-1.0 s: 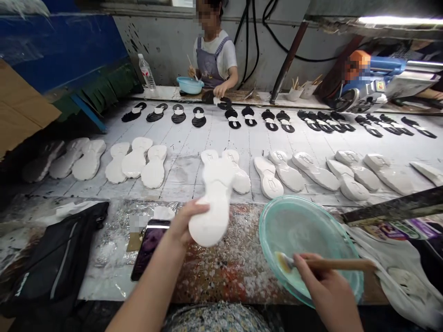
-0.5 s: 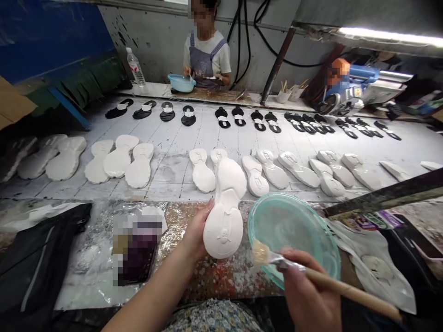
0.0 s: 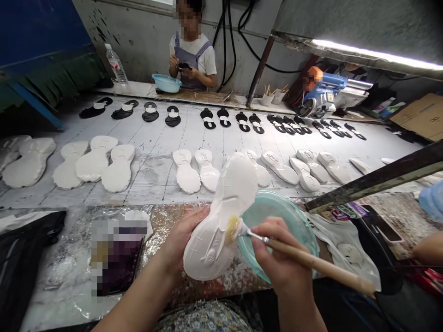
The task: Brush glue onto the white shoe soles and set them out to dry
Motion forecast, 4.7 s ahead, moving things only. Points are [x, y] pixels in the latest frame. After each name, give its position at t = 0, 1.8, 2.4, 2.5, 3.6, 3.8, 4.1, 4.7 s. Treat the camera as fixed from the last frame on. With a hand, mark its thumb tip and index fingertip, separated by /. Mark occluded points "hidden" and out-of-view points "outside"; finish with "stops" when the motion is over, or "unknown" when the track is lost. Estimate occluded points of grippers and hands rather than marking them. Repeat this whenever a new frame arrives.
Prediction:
wooden-handled glue brush: [298, 254] hidden [303, 293] [312, 281] [286, 242] [286, 242] [284, 243] [252, 287]
white shoe sole: [221, 217] [197, 195] [205, 213] [211, 214] [161, 213] [188, 232] [202, 223] [209, 214]
left hand: [213, 207]/[221, 212] [184, 197]/[206, 189] [196, 199]/[215, 199] [199, 203]/[214, 200] [173, 197]/[193, 192] [188, 210]/[205, 214] [194, 207]/[209, 208] [197, 198]/[215, 198]

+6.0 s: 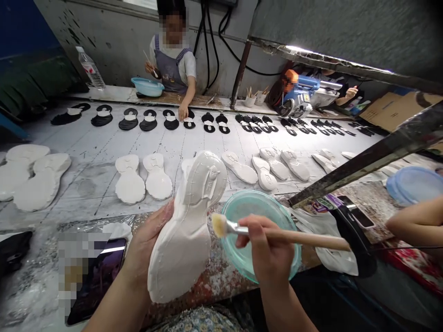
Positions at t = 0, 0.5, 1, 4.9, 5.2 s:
wooden-handled glue brush: [280, 235] [213, 301] [214, 321] hidden [288, 283]
white shoe sole: [187, 229] [181, 214] [180, 223] [9, 194] outside
left hand: [180, 208]/[189, 198] [168, 188]/[193, 186] [176, 194]/[201, 197] [21, 190]/[76, 182] [108, 175]/[117, 178]
right hand: [246, 230]/[235, 232] [207, 298]/[196, 282] outside/[216, 314] unknown

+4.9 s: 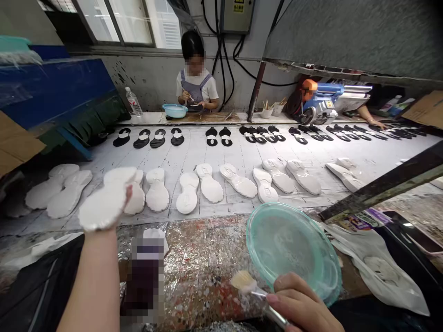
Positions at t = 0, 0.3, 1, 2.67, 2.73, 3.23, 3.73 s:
wooden-handled glue brush: hidden [328, 303] [315, 264] [321, 297] [325, 301] [267, 313] hidden
white shoe sole: [107, 199] [98, 187] stops
white shoe sole: [187, 192] [187, 192] [192, 206] [219, 223] [217, 222] [204, 212] hidden
left hand: [96, 196]/[129, 191] [148, 185]/[154, 188] [190, 211]/[193, 199] [208, 213]/[226, 216] [206, 213]/[224, 215] [195, 219]/[211, 211] unknown

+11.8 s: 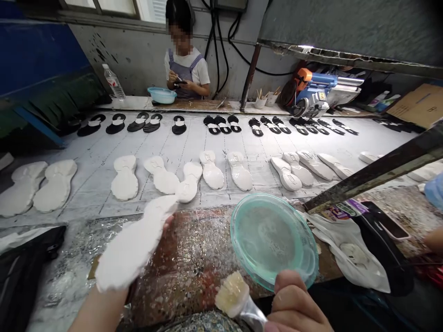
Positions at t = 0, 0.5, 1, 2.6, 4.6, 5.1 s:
wooden-handled glue brush: hidden hidden hidden [300, 283] [243, 296] [276, 280]
white shoe sole: [190, 182] [190, 182] [199, 179] [210, 226] [190, 209] [208, 213]

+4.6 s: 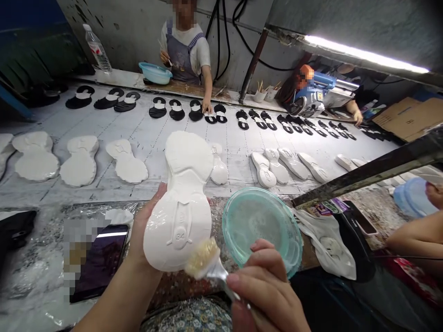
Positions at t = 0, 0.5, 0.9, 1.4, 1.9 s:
wooden-handled glue brush: [235, 293] [273, 279] [276, 241] [272, 247] [216, 293]
white shoe sole: [181, 201] [202, 207] [127, 184] [187, 217] hidden
left hand: [168, 188]/[194, 189] [195, 211]/[201, 205] [146, 188]/[167, 177] [181, 205]/[188, 197] unknown
right hand: [241, 291]/[232, 292] [245, 257]/[236, 251] [256, 232]/[255, 243] [260, 235]/[248, 247] [240, 303]/[227, 278]

